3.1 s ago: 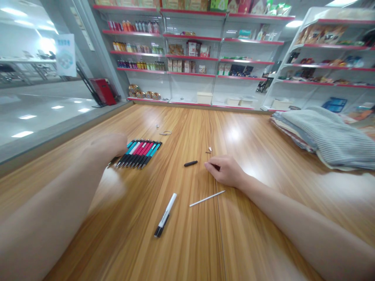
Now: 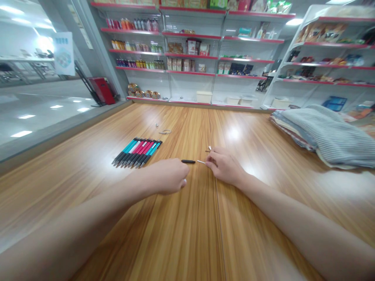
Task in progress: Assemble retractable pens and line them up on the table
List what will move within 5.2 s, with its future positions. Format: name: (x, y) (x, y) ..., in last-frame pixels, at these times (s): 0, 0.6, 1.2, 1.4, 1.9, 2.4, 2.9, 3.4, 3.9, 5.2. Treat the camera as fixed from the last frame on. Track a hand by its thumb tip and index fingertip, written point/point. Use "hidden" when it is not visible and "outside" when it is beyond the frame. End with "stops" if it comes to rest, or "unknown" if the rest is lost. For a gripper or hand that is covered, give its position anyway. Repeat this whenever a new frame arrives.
white pen barrel with black clicker: (183, 183) (198, 171) (188, 161) (190, 160) (201, 164) hidden hidden hidden hidden hidden
small metal spring: (207, 151) hidden hidden hidden hidden hidden hidden hidden (200, 160) (201, 165)
left hand: (184, 182)/(180, 185) (200, 171)/(197, 173) (192, 147)/(191, 154) (195, 149)/(192, 155) (205, 163)/(208, 168) (207, 162)/(201, 172) (203, 161)/(198, 171) (203, 160)/(198, 171) (185, 147)/(183, 158) (191, 147)/(191, 156)

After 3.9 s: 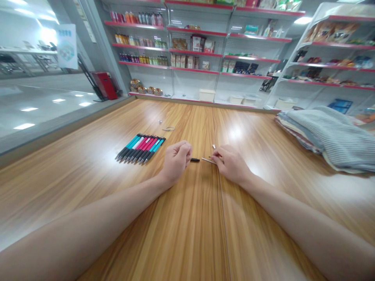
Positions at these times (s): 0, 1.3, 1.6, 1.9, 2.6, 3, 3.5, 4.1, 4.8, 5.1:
thin white ink refill: (209, 161) (209, 164) (209, 161) (211, 154) (213, 154) (213, 157) (214, 152) (230, 152) (227, 154) (225, 154)
left hand: (190, 145)/(187, 155) (196, 145)/(196, 154) (197, 145)/(198, 153) (199, 147)/(199, 155) (207, 157)/(206, 162) (207, 160)/(205, 165) (203, 155)/(202, 160) stops
right hand: (215, 157)/(214, 159) (214, 162)/(216, 165) (216, 160)/(215, 162) (219, 156)/(214, 155) (213, 157)/(211, 158) (211, 159)/(210, 159) (216, 154)/(211, 154) (231, 152)/(224, 154) (226, 155)/(221, 155) (225, 156)/(219, 156)

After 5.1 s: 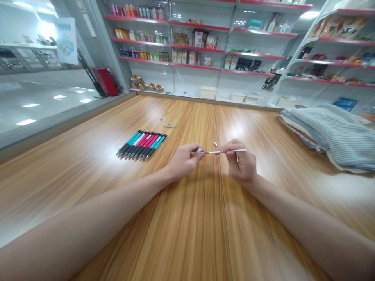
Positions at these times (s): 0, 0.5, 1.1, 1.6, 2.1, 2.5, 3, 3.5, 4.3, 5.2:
white pen barrel with black clicker: (197, 152) (198, 153) (201, 156) (201, 161) (200, 166) (200, 163) (185, 144) (187, 146) (190, 147) (195, 165)
thin white ink refill: (227, 151) (226, 153) (227, 150) (214, 147) (214, 152) (209, 151) (185, 129) (189, 129) (193, 134) (207, 153)
black pen grip section: (197, 157) (197, 157) (197, 157) (197, 157) (197, 157) (197, 157) (197, 157) (208, 159) (215, 152) (216, 148)
left hand: (205, 153)/(204, 158) (207, 155)/(205, 159) (211, 158)/(210, 162) (210, 157)/(214, 164) (211, 156)/(215, 168) (210, 151)/(212, 161) (183, 133)/(188, 144) (189, 135)/(191, 137) (193, 136)/(195, 140) (210, 152)/(206, 161)
right hand: (227, 153)/(222, 153) (223, 154)/(218, 154) (216, 158)/(211, 157) (222, 151)/(213, 150) (227, 147)/(215, 141) (223, 155)/(211, 147) (204, 177)/(195, 160) (211, 162)/(210, 160) (216, 154)/(213, 154) (223, 145)/(221, 145)

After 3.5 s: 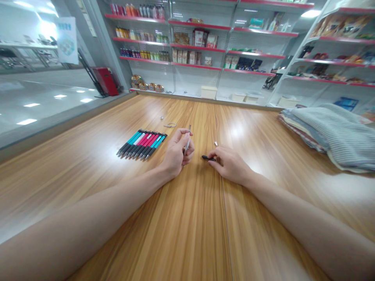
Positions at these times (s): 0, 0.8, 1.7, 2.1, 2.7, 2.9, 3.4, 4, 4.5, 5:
white pen barrel with black clicker: (187, 146) (190, 147) (196, 164) (196, 166) (196, 167) (196, 167) (197, 167) (197, 168) stops
thin white ink refill: (190, 129) (193, 133) (207, 153) hidden hidden hidden hidden hidden hidden hidden
black pen grip section: (208, 158) (215, 151) (217, 148) (211, 155) (211, 158) (211, 159) (211, 158) (212, 160) (212, 162) (212, 163)
left hand: (189, 134)/(191, 136) (194, 135)/(195, 139) (210, 152)/(206, 160) (211, 153)/(209, 163) (212, 156)/(210, 167) (212, 158)/(210, 169) (212, 157)/(206, 169) (213, 158)/(207, 170) (214, 160)/(208, 172) (215, 160)/(208, 173)
right hand: (211, 162)/(210, 160) (217, 153)/(214, 153) (224, 145)/(221, 144) (218, 153)/(216, 149) (216, 155)/(216, 157) (215, 155)/(216, 159) (215, 158)/(215, 162) (214, 159)/(215, 164) (215, 160)/(218, 168) (214, 161)/(215, 166)

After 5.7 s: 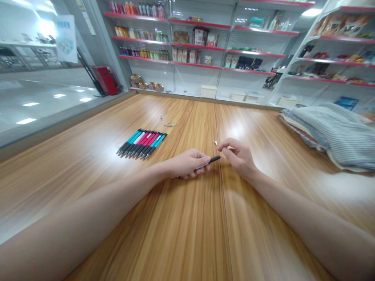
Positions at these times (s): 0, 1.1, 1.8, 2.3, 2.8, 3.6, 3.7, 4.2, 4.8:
silver cone pen tip: (216, 143) hidden (219, 149) (219, 149) (218, 150) (220, 156) (221, 157) hidden hidden
right hand: (224, 149)/(219, 150) (218, 152)/(213, 147) (221, 148)/(218, 147) (223, 146)/(219, 147) (218, 152)/(216, 150) (219, 156)/(214, 150) (220, 155)/(215, 150) (220, 153)/(225, 165) (220, 154)/(231, 168)

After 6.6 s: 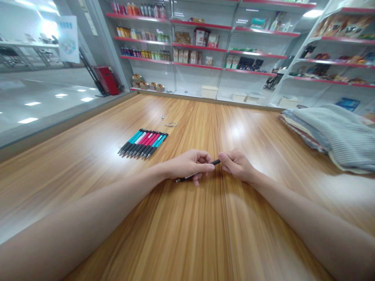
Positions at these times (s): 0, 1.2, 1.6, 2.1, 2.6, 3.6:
left hand: (216, 168)/(212, 170) (211, 169)/(221, 159) (211, 167)/(220, 161) (214, 165)/(216, 170) (214, 167)/(219, 164) (213, 167)/(218, 166)

